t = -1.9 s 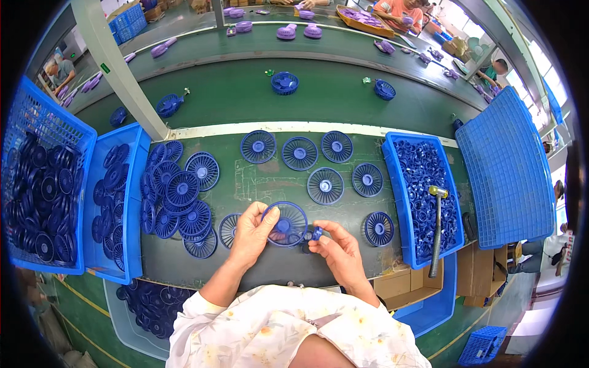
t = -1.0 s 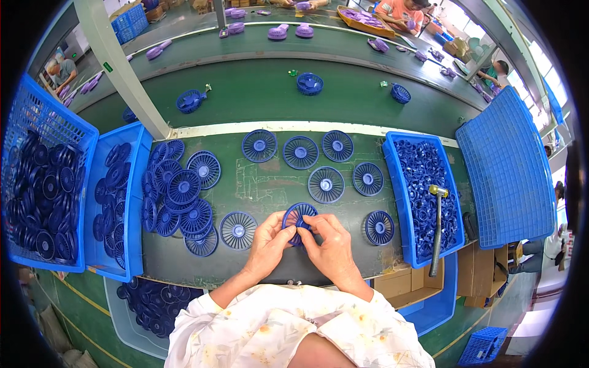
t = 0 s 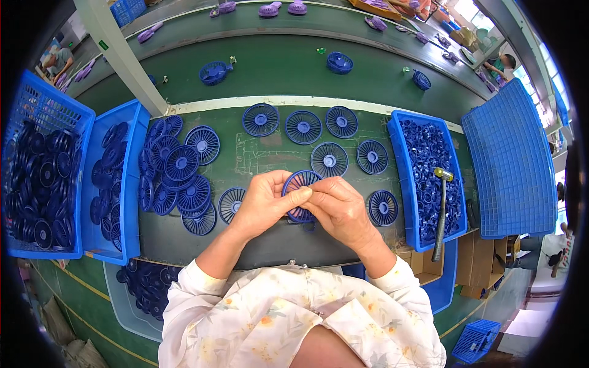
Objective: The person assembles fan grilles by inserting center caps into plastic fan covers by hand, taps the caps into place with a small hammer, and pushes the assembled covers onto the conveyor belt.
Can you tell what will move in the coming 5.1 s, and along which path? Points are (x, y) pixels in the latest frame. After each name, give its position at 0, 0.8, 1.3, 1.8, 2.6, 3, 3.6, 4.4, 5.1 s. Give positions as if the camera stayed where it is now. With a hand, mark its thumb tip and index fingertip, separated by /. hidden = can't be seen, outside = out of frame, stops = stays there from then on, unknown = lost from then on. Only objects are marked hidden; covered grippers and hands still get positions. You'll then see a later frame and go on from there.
blue fan cover: (303, 196) (280, 163) stops
blue fan cover: (236, 206) (252, 203) (262, 202) (294, 201) (300, 210) (303, 212) (302, 220) (334, 199) (347, 203)
blue fan cover: (181, 163) (181, 163) (181, 163) (181, 163) (181, 163) (181, 163) (181, 163) (181, 163) (204, 153)
small blue center cap: hidden (319, 234) (315, 222) (311, 209) (303, 208) (304, 211) hidden hidden hidden
left hand: (302, 185)/(305, 187) (276, 205)/(272, 169) (259, 201)/(264, 186) (278, 195)/(290, 192) (289, 197)/(299, 202) (292, 198)/(302, 204) (291, 203)/(300, 209) (323, 210)/(338, 201) (222, 156)/(202, 129)
right hand: (305, 206)/(307, 193) (320, 240)/(323, 238) (313, 221)/(308, 212) (311, 218)/(312, 202) (304, 217)/(306, 203) (306, 221)/(308, 207) (304, 229)/(305, 216) (282, 231)/(284, 214) (303, 211)/(301, 208)

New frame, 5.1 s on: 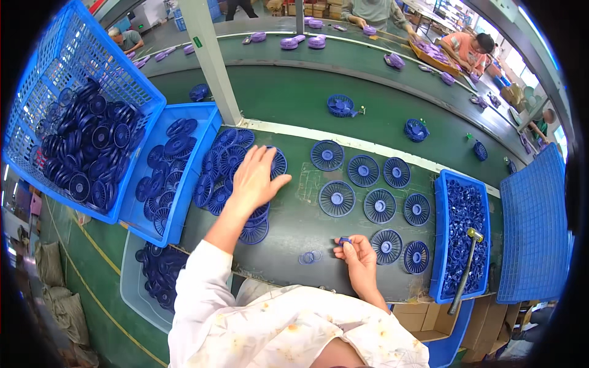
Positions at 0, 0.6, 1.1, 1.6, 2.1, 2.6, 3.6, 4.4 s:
blue fan cover: (271, 170) (297, 167) (336, 225) (338, 235) (345, 230) stops
blue fan cover: hidden hidden (279, 183) (279, 183) (279, 183) (279, 183) (301, 215) (320, 229)
small blue center cap: hidden hidden hidden hidden hidden hidden (317, 259) (330, 231)
left hand: (285, 178)/(272, 149) (292, 176)/(290, 169) (323, 222)/(330, 222) (328, 234)/(334, 233) (345, 240)/(345, 230) (311, 219)/(325, 200) (298, 214)/(304, 211) (309, 224)/(319, 223)
right hand: (345, 244)/(343, 242) (348, 241)/(346, 229) (341, 242)/(348, 227) (336, 248)/(340, 235) (352, 257)/(359, 247) (318, 267)/(318, 259) (322, 262)/(320, 255) (329, 242)/(333, 224)

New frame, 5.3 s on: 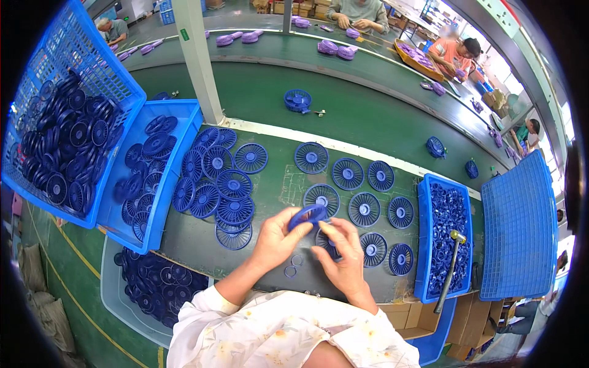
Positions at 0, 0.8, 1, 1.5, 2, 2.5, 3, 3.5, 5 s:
blue fan cover: (307, 219) (289, 186) stops
blue fan cover: (250, 158) (255, 156) (255, 156) (283, 194) (307, 228) (313, 231) (303, 231) (277, 151) (278, 155)
blue fan cover: (234, 185) (234, 185) (234, 185) (234, 185) (234, 185) (234, 185) (234, 185) (234, 185) (300, 232)
small blue center cap: (297, 260) (300, 254) (315, 245) (327, 243) (317, 231) (317, 232) hidden hidden hidden
small blue center cap: (290, 271) (290, 271) (290, 271) (290, 271) (290, 271) (290, 271) (290, 271) (287, 267) (314, 234)
left hand: (307, 224)/(310, 216) (261, 168)/(250, 145) (261, 166)/(251, 144) (283, 193)/(274, 189) (295, 223)/(302, 220) (304, 234)/(308, 226) (302, 227)/(299, 223) (271, 159)/(276, 151) (277, 220)/(293, 225)
right hand: (317, 248)/(323, 228) (304, 263)/(304, 257) (321, 246)/(318, 239) (326, 242)/(324, 233) (315, 240)/(321, 223) (314, 239)/(320, 227) (304, 246)/(309, 229) (289, 276)/(293, 269) (311, 244)/(315, 226)

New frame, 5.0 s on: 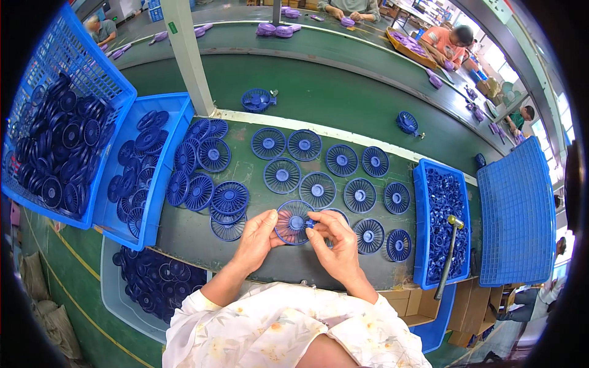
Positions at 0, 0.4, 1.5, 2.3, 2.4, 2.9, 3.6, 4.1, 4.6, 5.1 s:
blue fan cover: (295, 222) (298, 229) (286, 234) (300, 246) (302, 247) (277, 221) (283, 221) stops
blue fan cover: (230, 198) (230, 198) (230, 198) (230, 198) (230, 198) (230, 198) (230, 198) (222, 202) (211, 200) (240, 204)
small blue center cap: hidden hidden hidden hidden hidden hidden hidden hidden (449, 233) (348, 226)
left hand: (272, 211)/(289, 214) (280, 218)/(293, 222) (272, 217)/(281, 226) (298, 246)/(301, 235) (300, 248)/(303, 238) (271, 232)/(279, 223) (264, 215)/(256, 192) (235, 226)/(234, 195) (230, 218)/(221, 185) (261, 211)/(235, 187)
right hand: (308, 234)/(311, 215) (301, 236)/(305, 223) (291, 244)/(293, 236) (299, 256)/(305, 235) (302, 258)/(308, 235) (432, 244)/(436, 238) (443, 248)/(445, 249) (462, 242)/(460, 242) (450, 234)/(454, 229) (350, 227)/(349, 217)

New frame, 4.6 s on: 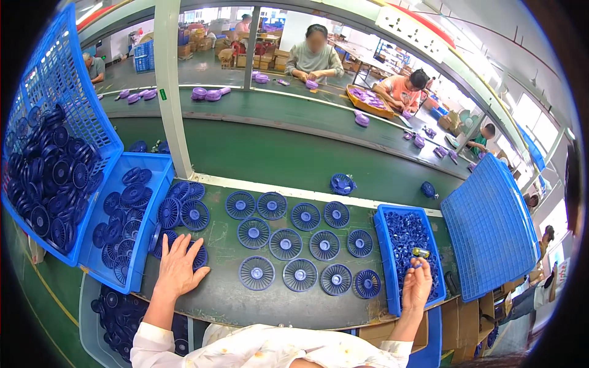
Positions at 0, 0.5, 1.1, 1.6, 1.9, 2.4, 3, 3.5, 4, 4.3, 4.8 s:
blue fan cover: (191, 254) (218, 256) (260, 275) (267, 272) (271, 275) (270, 284) (327, 306) (345, 311) stops
small blue center cap: (415, 263) (315, 272) (286, 280) (277, 273) (273, 275) hidden hidden hidden hidden hidden hidden
left hand: (209, 271)/(200, 242) (236, 263)/(213, 242) (249, 267)/(255, 267) (257, 274)/(259, 267) (265, 282)/(266, 269) (262, 289)/(267, 278) (322, 313)/(324, 305) (335, 328)/(347, 317) (246, 263)/(247, 253) (193, 228)/(200, 214) (205, 225)/(204, 215)
right hand: (417, 264)/(419, 258) (317, 272)/(315, 264) (289, 284)/(286, 272) (277, 283)/(279, 267) (275, 283)/(277, 270) (272, 292)/(272, 280) (375, 289)/(384, 276) (406, 260)/(410, 258) (413, 244)/(415, 247) (410, 243)/(413, 245) (407, 244)/(410, 248)

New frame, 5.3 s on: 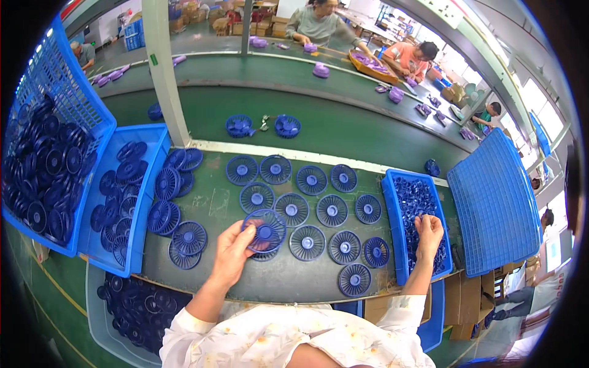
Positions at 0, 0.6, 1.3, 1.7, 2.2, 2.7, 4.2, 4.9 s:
blue fan cover: (263, 231) (277, 244) (282, 246) (285, 249) (282, 254) (288, 256) (222, 201) (222, 201)
blue fan cover: (189, 237) (189, 237) (189, 237) (189, 237) (189, 237) (189, 237) (194, 238) (240, 250)
small blue center cap: (419, 219) (294, 244) (285, 244) hidden hidden hidden hidden hidden
small blue center cap: hidden hidden hidden hidden hidden hidden (331, 251) (286, 255)
left hand: (250, 228)/(259, 224) (264, 241)/(271, 236) (273, 244)/(280, 242) (275, 246)/(281, 244) (271, 245)/(279, 247) (284, 255)/(284, 247) (206, 260)/(194, 218) (241, 238)/(237, 244)
right hand: (424, 215)/(422, 217) (297, 250)/(293, 236) (286, 252)/(289, 240) (287, 254)/(290, 242) (283, 259)/(284, 247) (297, 265)/(299, 245) (335, 256)/(336, 254) (289, 260)/(283, 246)

